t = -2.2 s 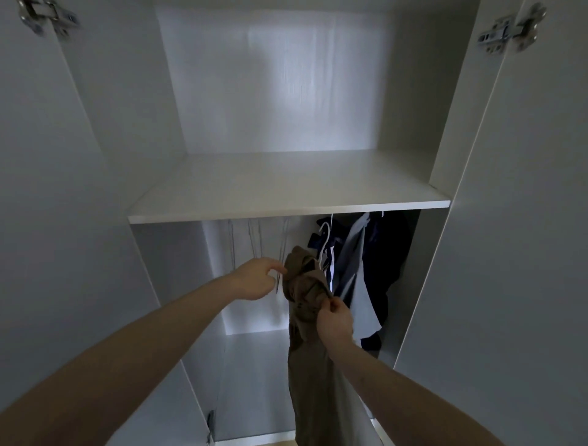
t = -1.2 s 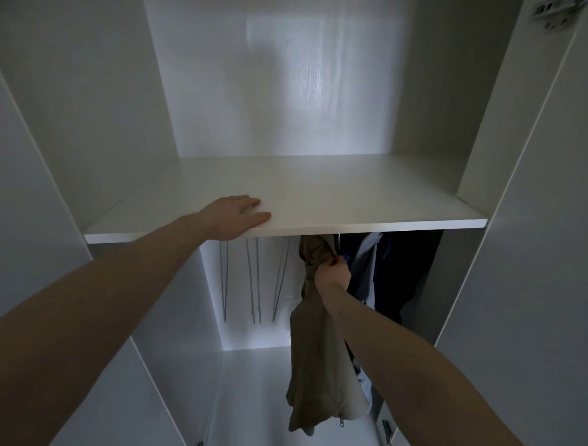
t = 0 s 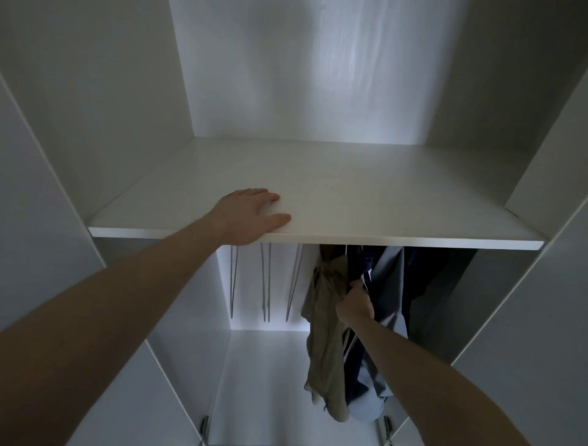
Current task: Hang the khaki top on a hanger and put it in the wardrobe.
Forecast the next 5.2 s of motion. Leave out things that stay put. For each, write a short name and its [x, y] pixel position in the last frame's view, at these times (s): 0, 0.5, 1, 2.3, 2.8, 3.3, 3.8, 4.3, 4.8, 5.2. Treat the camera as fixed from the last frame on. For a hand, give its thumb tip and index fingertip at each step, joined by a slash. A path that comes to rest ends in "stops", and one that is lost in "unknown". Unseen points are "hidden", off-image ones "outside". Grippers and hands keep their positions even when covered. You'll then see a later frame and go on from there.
olive khaki top: [327, 331] [317, 332] [315, 344] [326, 323] [326, 321] [325, 319] [317, 337] stops
white wire hanger: [346, 252] [340, 266] [338, 268] [352, 270] hidden hidden hidden hidden [343, 252] [343, 252]
white wire hanger with small hooks: [294, 280] [294, 280] [294, 280] [294, 280] [294, 280] [294, 280] [294, 280] [300, 271] [307, 302] [325, 415]
left hand: [286, 215]/[275, 194] [287, 215]/[276, 194] [287, 215]/[276, 195] [288, 214]/[277, 195] [287, 214]/[277, 195] [287, 214]/[277, 195] [287, 215]/[277, 195] [287, 215]/[276, 195] [282, 211]/[275, 196] [300, 329]/[314, 322]
right hand: [346, 305]/[355, 285] [334, 308]/[345, 295] [324, 305]/[335, 290] [360, 294]/[358, 306] unknown

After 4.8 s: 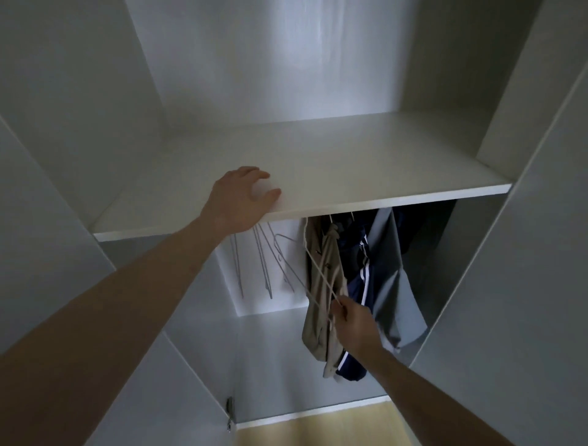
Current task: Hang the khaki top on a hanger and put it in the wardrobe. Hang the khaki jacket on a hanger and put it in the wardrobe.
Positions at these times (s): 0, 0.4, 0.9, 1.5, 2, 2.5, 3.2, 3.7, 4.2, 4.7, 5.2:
white wire hanger with small hooks: [311, 271] [330, 420] hidden hidden hidden hidden hidden hidden hidden hidden hidden
left hand: [276, 191]/[266, 178] [310, 293]/[321, 285] outside unknown
right hand: [335, 302]/[336, 319] [401, 419]/outside unknown

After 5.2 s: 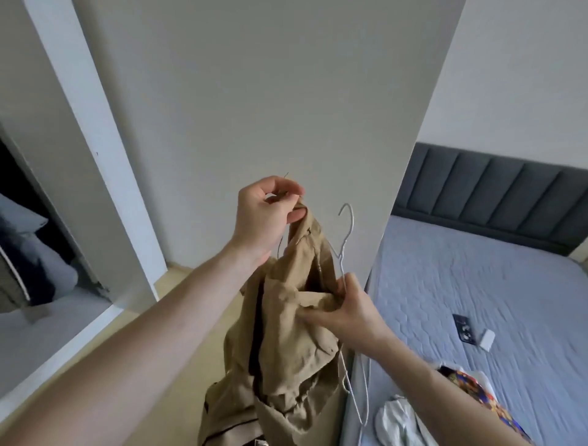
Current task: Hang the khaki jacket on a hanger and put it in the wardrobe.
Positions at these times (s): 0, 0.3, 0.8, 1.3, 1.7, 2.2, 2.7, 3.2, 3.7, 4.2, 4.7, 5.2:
white wire hanger with small hooks: [344, 276] [350, 213] [301, 151] [365, 173] [424, 204] [326, 249] [303, 240] [306, 235] [356, 230] [343, 237] [316, 258] [311, 262]
khaki jacket with black lining: [285, 345] [251, 303] [290, 313] [349, 344] [329, 332] [248, 329] [232, 327] [273, 346] [269, 319] [247, 324] [244, 345] [263, 343]
left hand: [295, 198]/[303, 197] [231, 183]/[244, 179] [251, 285]/[236, 251] [277, 331]/[285, 331] [244, 262]/[244, 271] [271, 206]/[250, 206] [222, 238]/[191, 224] [190, 282]/[189, 284] [233, 177]/[212, 193] [242, 167]/[252, 183] [254, 200]/[259, 206] [268, 208]/[268, 220]
right hand: [301, 312]/[337, 298] [342, 234]/[349, 234] [309, 192]/[318, 185] [368, 208]/[378, 202] [425, 233]/[436, 234] [284, 289]/[307, 270] [297, 263]/[311, 264] [290, 249]/[308, 249] [335, 244]/[365, 253] [318, 247]/[350, 258] [288, 267]/[313, 272] [301, 242]/[302, 276]

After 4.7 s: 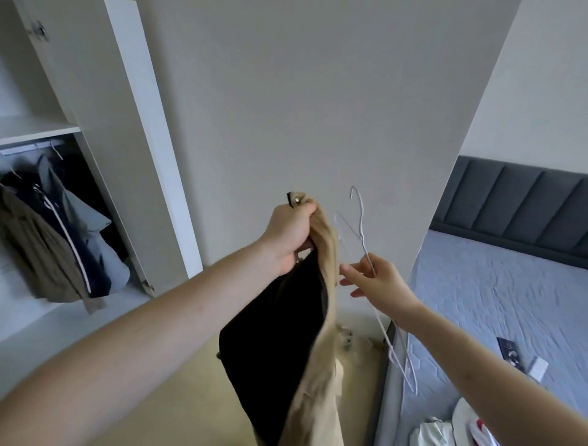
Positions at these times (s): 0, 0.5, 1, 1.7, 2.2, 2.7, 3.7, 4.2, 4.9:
white wire hanger with small hooks: [367, 262] [363, 265] [335, 270] [340, 263] [401, 248] [373, 242] [338, 292] [308, 274] [314, 275]
khaki jacket with black lining: [294, 340] [312, 341] [328, 391] [357, 395] [334, 369] [305, 337] [213, 330] [222, 303] [246, 307]
left hand: [313, 206]/[317, 211] [327, 212]/[327, 224] [369, 353]/[376, 344] [317, 356]/[321, 357] [297, 312]/[279, 307] [230, 255]/[226, 270] [251, 205]/[225, 215] [241, 163]/[207, 173] [267, 174]/[244, 187]
right hand: [340, 269]/[363, 275] [354, 246]/[353, 277] [353, 295]/[354, 280] [393, 288]/[384, 277] [435, 280]/[430, 271] [410, 268]/[406, 259] [348, 277]/[379, 297] [312, 265]/[344, 282] [327, 265]/[327, 282]

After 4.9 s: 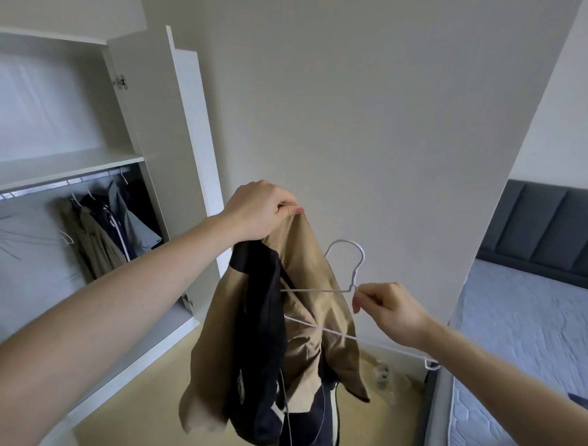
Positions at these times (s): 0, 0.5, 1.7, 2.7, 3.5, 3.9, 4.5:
white wire hanger with small hooks: [345, 303] [374, 295] [438, 226] [388, 217] [382, 204] [350, 198] [268, 198]
khaki jacket with black lining: [276, 331] [301, 313] [356, 309] [372, 293] [380, 305] [355, 300] [277, 290]
left hand: [300, 204]/[279, 216] [352, 247]/[331, 269] [354, 200]/[334, 206] [315, 212]/[289, 223] [307, 218]/[302, 227] [281, 224]/[276, 232] [214, 229]/[215, 236]
right hand: [358, 295]/[358, 312] [376, 260]/[387, 296] [395, 318]/[406, 299] [444, 184]/[441, 197] [377, 268]/[368, 268] [409, 261]/[392, 249] [316, 236]/[337, 250]

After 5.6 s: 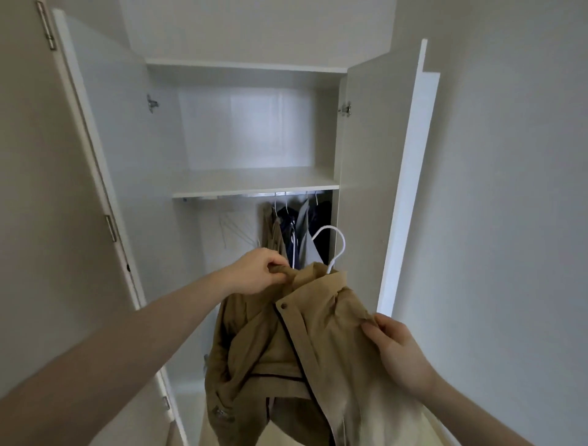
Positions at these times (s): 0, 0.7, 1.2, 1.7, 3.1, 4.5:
white wire hanger with small hooks: [330, 267] [297, 225] [288, 213] [292, 218] [259, 210] hidden
khaki jacket with black lining: [308, 359] [284, 272] [270, 251] [280, 248] [258, 246] [262, 248]
left hand: [290, 277]/[290, 279] [273, 229]/[278, 222] [233, 228]/[236, 223] [253, 231]/[254, 228] [234, 233]/[236, 231] [232, 230]/[230, 222]
right hand: [362, 321]/[355, 336] [310, 258]/[300, 255] [293, 241]/[287, 234] [296, 242]/[292, 238] [264, 228]/[260, 227] [264, 221]/[266, 221]

